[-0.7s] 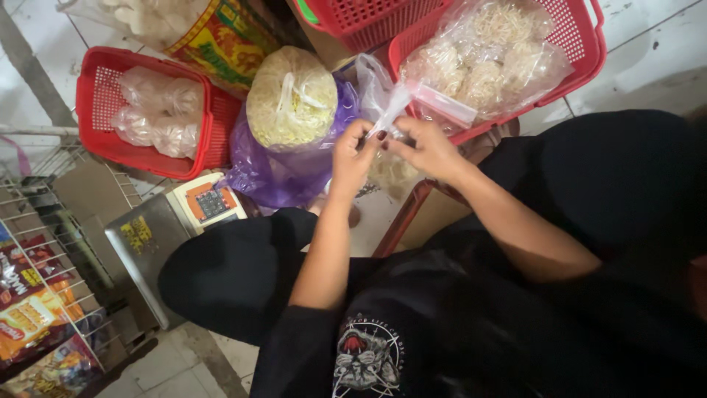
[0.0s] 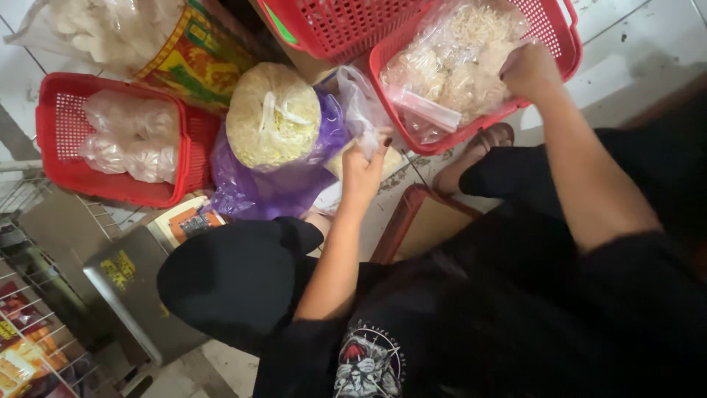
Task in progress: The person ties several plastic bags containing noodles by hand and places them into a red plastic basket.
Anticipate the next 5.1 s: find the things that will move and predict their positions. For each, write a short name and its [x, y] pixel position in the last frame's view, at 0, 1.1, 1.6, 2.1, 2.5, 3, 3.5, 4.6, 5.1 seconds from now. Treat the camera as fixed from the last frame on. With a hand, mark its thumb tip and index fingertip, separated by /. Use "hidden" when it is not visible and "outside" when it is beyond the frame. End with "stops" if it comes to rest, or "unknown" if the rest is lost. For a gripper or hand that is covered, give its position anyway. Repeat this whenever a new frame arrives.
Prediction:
bunch of clear noodle bags: [362, 158] [332, 169] [295, 186] [295, 197] [301, 185] [358, 187] [366, 198] [354, 182] [359, 179]
flat pack of plastic bags: [425, 108] [408, 110] [427, 145] hidden hidden hidden hidden hidden hidden
small bag of round noodles: [470, 85] [470, 85] [470, 85] [470, 85] [462, 97] [398, 119] [355, 150] [347, 138] [349, 135]
small bag of round noodles: [418, 73] [418, 73] [418, 73] [418, 73] [418, 73] [418, 73] [415, 109] [410, 114] [404, 112]
left hand: [388, 141]/[386, 131] [306, 191]/[308, 180] [276, 199]/[276, 202] [276, 210]/[272, 206] [312, 209]/[296, 215] [354, 200]/[358, 176] [352, 202]/[346, 186] [346, 192]/[344, 178] [348, 193]/[346, 179]
right hand: [505, 73]/[505, 70] [433, 123]/[436, 111] [470, 136]/[455, 133] [379, 154]/[369, 149] [424, 148]/[418, 135] [411, 157]/[398, 152] [406, 117]/[398, 104] [416, 87]/[419, 64] [369, 107]/[365, 97]

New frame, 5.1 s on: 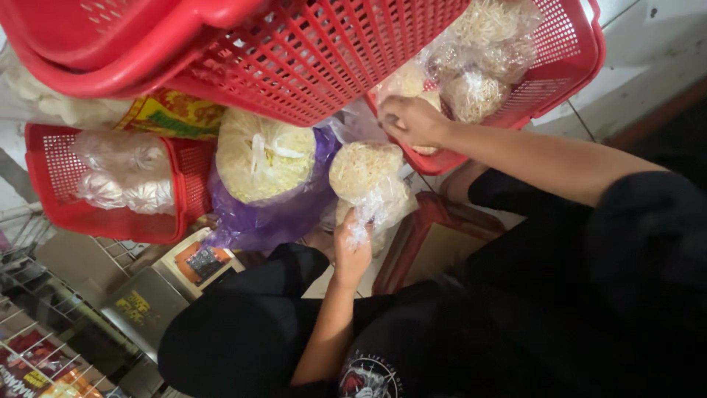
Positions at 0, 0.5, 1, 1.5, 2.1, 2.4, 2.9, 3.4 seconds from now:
bunch of clear noodle bags: [381, 207] [384, 206] [383, 215] [390, 217] [402, 221] [451, 188] [524, 105] [540, 82]
small bag of round noodles: [366, 170] [371, 167] [368, 176] [370, 184] [390, 182] [450, 129] [459, 116] [477, 95]
small bag of round noodles: [476, 95] [474, 104] [463, 100] [448, 92] hidden hidden hidden hidden
large clear bag with noodles: [495, 35] [495, 35] [495, 35] [486, 55] [478, 56] [474, 56] [479, 32] [491, 37]
left hand: [370, 221]/[367, 207] [374, 225]/[375, 213] [377, 226]/[376, 215] [380, 228]/[381, 218] [400, 233]/[404, 218] [451, 175]/[446, 152] [540, 41]/[536, 10] [529, 77]/[524, 67]
right hand: [387, 126]/[382, 115] [479, 96]/[481, 82] [472, 73]/[470, 61] [460, 57]/[472, 12] [471, 35]/[478, 19] [504, 41]/[514, 34] outside [563, 5]/outside

